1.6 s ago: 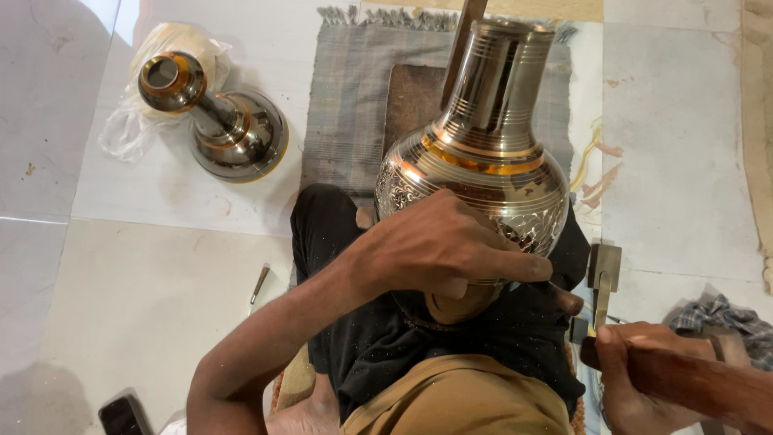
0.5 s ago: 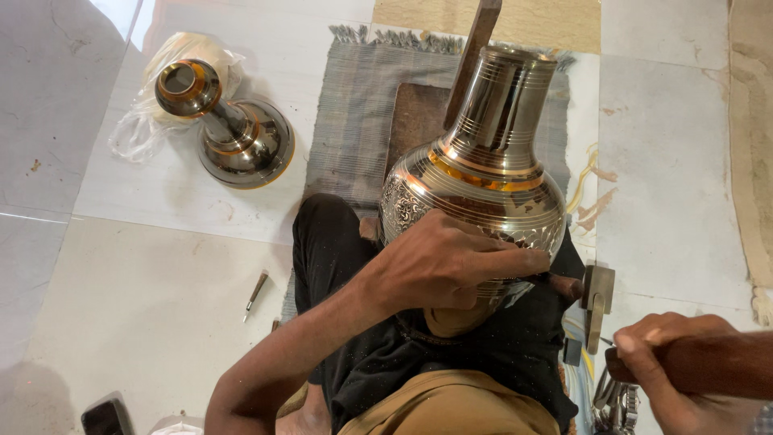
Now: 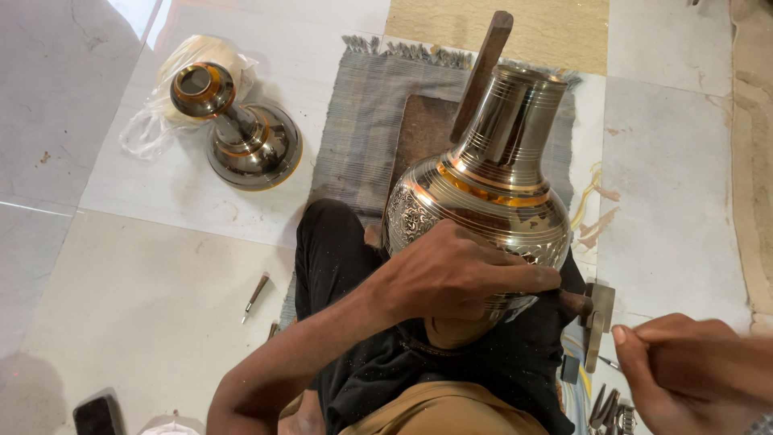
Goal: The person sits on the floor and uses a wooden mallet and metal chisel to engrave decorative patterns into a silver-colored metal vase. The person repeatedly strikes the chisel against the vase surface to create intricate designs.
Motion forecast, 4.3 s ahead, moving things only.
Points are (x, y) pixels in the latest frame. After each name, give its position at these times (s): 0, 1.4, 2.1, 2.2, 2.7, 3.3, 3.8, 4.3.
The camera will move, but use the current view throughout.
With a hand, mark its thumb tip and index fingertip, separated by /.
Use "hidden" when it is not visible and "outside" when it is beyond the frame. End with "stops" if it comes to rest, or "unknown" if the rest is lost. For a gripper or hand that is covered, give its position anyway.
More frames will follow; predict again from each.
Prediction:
wooden mallet: (713, 366) (613, 338) (626, 367) (703, 407) (589, 327) (727, 321) (658, 332) (558, 303)
metal engraving chisel: (556, 295) (544, 298) (552, 308) (547, 311) (535, 292) (527, 277) (529, 274) hidden
left hand: (501, 276)/(557, 274) (493, 295)/(557, 286) (489, 290)/(561, 284) (483, 294)/(550, 289) (476, 279)/(552, 281) (470, 264)/(526, 258) (468, 266)/(523, 257) (479, 285)/(523, 262)
right hand: (632, 342)/(647, 337) (586, 377)/(596, 333) (594, 375)/(601, 351) (602, 353)/(620, 356) (581, 374)/(595, 353) (624, 335)/(637, 349) (588, 314)/(598, 313) (581, 347)/(594, 310)

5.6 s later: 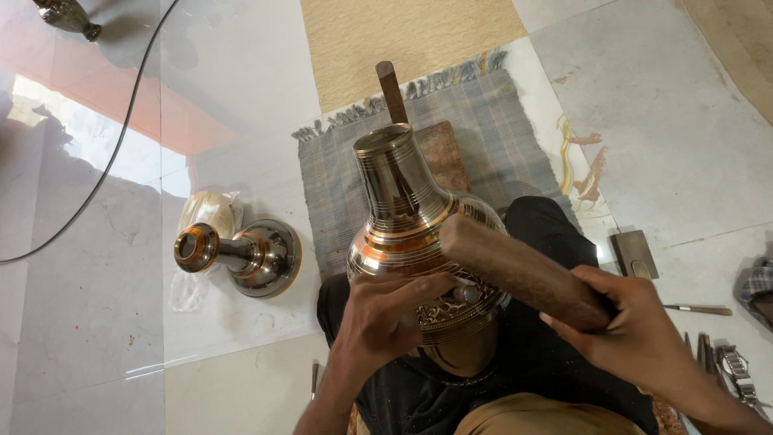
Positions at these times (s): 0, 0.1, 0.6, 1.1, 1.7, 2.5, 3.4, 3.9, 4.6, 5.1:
wooden mallet: (543, 282) (574, 267) (596, 272) (533, 280) (550, 275) (612, 292) (595, 303) (568, 291) (537, 243) (500, 252)
metal engraving chisel: (460, 292) (462, 298) (446, 291) (410, 279) (449, 292) (438, 292) (458, 301) (448, 300) (420, 287) (423, 281)
left hand: (410, 306)/(450, 276) (409, 313)/(452, 279) (401, 313)/(437, 272) (420, 295)/(410, 267) (404, 311)/(440, 271) (421, 332)/(445, 272) (414, 321)/(454, 279) (406, 304)/(446, 279) (391, 300)/(423, 265) (392, 308)/(417, 288)
right hand: (547, 323)/(552, 300) (560, 319)/(567, 297) (592, 310)/(581, 276) (546, 320)/(550, 301) (568, 309)/(565, 275) (622, 327)/(606, 267) (624, 330)/(616, 282) (617, 332)/(622, 300) (600, 270)/(579, 231) (585, 276)/(579, 239)

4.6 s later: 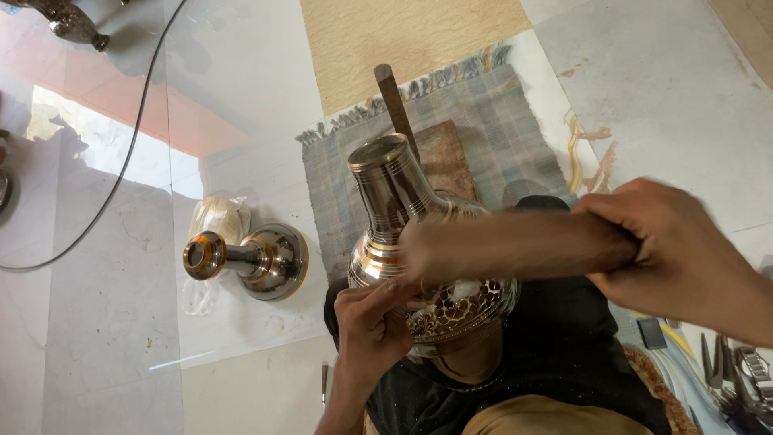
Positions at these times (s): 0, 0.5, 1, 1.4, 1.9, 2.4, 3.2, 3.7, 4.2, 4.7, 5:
wooden mallet: (537, 245) (500, 255) (488, 240) (504, 253) (496, 246) (495, 231) (483, 263) (475, 232) (466, 216) (426, 205) (455, 205)
metal engraving chisel: (417, 292) (420, 285) (423, 279) (424, 281) (425, 283) (428, 280) (410, 278) (400, 277) (400, 283) (396, 273) (397, 274)
left hand: (389, 305)/(419, 271) (390, 313)/(413, 294) (392, 297)/(409, 262) (398, 293)/(416, 289) (392, 296)/(413, 268) (400, 294)/(419, 267) (395, 293)/(415, 281) (388, 286)/(387, 257) (389, 288)/(382, 266) (393, 281)/(383, 260) (386, 283)/(378, 256)
right hand: (604, 273)/(581, 232) (587, 280)/(582, 242) (528, 274)/(525, 244) (562, 278)/(551, 253) (552, 280)/(542, 247) (528, 280)/(527, 256) (551, 293)/(547, 252) (520, 267)/(512, 236) (505, 231)/(492, 223) (479, 239)/(462, 215) (505, 219)/(479, 198)

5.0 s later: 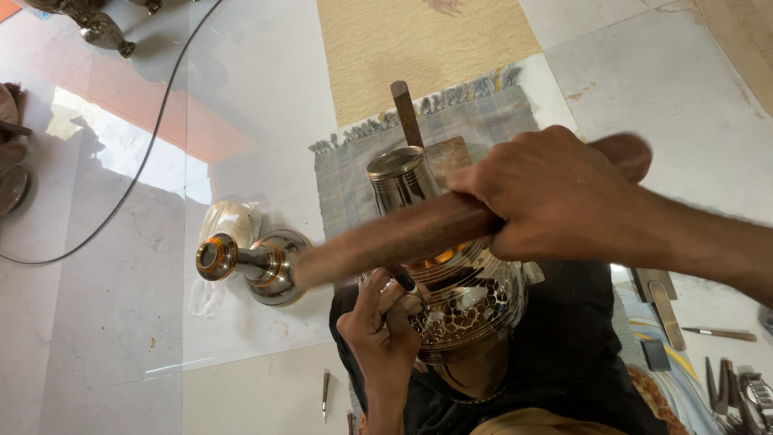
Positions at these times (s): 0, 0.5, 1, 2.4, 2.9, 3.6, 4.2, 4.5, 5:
wooden mallet: (465, 215) (412, 201) (458, 226) (625, 304) (494, 359) (450, 371) (459, 350) (475, 353) (505, 321)
metal engraving chisel: (406, 280) (404, 276) (409, 281) (409, 333) hidden hidden hidden hidden hidden
left hand: (395, 288)/(388, 261) (397, 291)/(389, 262) (398, 290)/(395, 261) (416, 332)/(405, 309) (440, 355)/(417, 331) (449, 360)/(428, 319) (431, 347)/(435, 335) (455, 359)/(424, 334) (438, 354)/(443, 336)
right hand: (513, 231)/(488, 210) (479, 237)/(442, 207) (504, 245)/(487, 223) (597, 369)/(615, 332) (570, 388)/(550, 330) (576, 369)/(533, 314) (587, 359)/(551, 307) (587, 344)/(558, 302) (600, 339)/(573, 297)

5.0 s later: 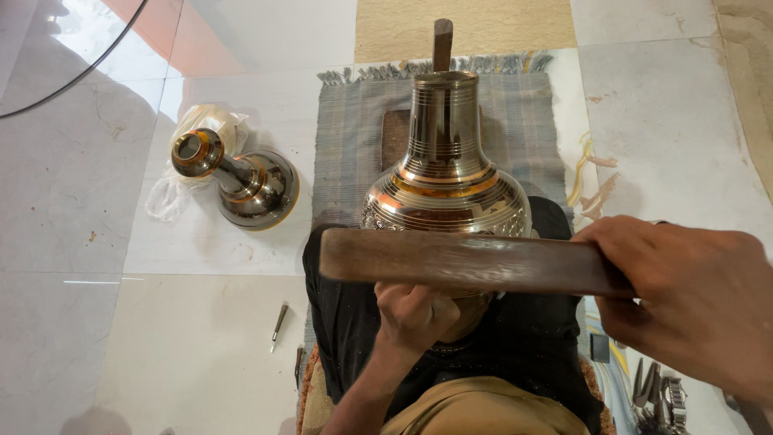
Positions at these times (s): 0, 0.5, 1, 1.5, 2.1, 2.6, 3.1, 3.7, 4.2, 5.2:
wooden mallet: (513, 266) (521, 257) (494, 256) (521, 237) (537, 253) (543, 254) (551, 267) (566, 297) (538, 309) (501, 279)
left hand: (438, 286)/(450, 269) (429, 279)/(445, 260) (426, 280)/(440, 268) (432, 261)/(451, 248) (440, 287)/(455, 261) (442, 289)/(461, 265) (439, 280)/(470, 265) (447, 306)/(449, 289) (441, 299)/(449, 273) (424, 284)/(435, 268)
right hand: (601, 292)/(586, 251) (620, 313)/(594, 264) (585, 283)/(565, 237) (576, 293)/(578, 260) (597, 301)/(588, 257) (601, 300)/(601, 260) (608, 316)/(606, 277) (611, 333)/(621, 290) (595, 340)/(599, 296) (589, 317)/(576, 271)

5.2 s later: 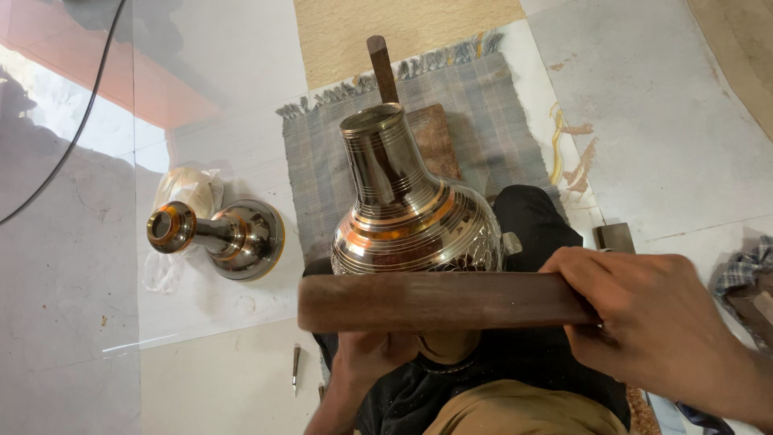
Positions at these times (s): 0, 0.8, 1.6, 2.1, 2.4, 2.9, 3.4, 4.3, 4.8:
wooden mallet: (483, 301) (574, 284) (583, 292) (701, 246) (603, 250) (639, 249) (701, 245) (699, 293) (588, 306)
metal engraving chisel: hidden (297, 326) (454, 279) (461, 279) (460, 282) (464, 287) (464, 293) (474, 299) (474, 282)
left hand: (408, 321)/(413, 306) (315, 324)/(295, 313) (417, 287)/(458, 259) (422, 289)/(460, 264) (425, 282)/(464, 265) (418, 285)/(466, 267) (417, 292)/(470, 276) (417, 291)/(477, 286) (424, 284)/(479, 272)
right hand: (579, 326)/(556, 279) (548, 349)/(560, 329) (560, 336)/(570, 316) (625, 286)/(637, 266) (621, 297)/(626, 268) (620, 297)/(632, 287) (617, 306)/(627, 284) (608, 311)/(619, 291) (603, 340)/(615, 317)

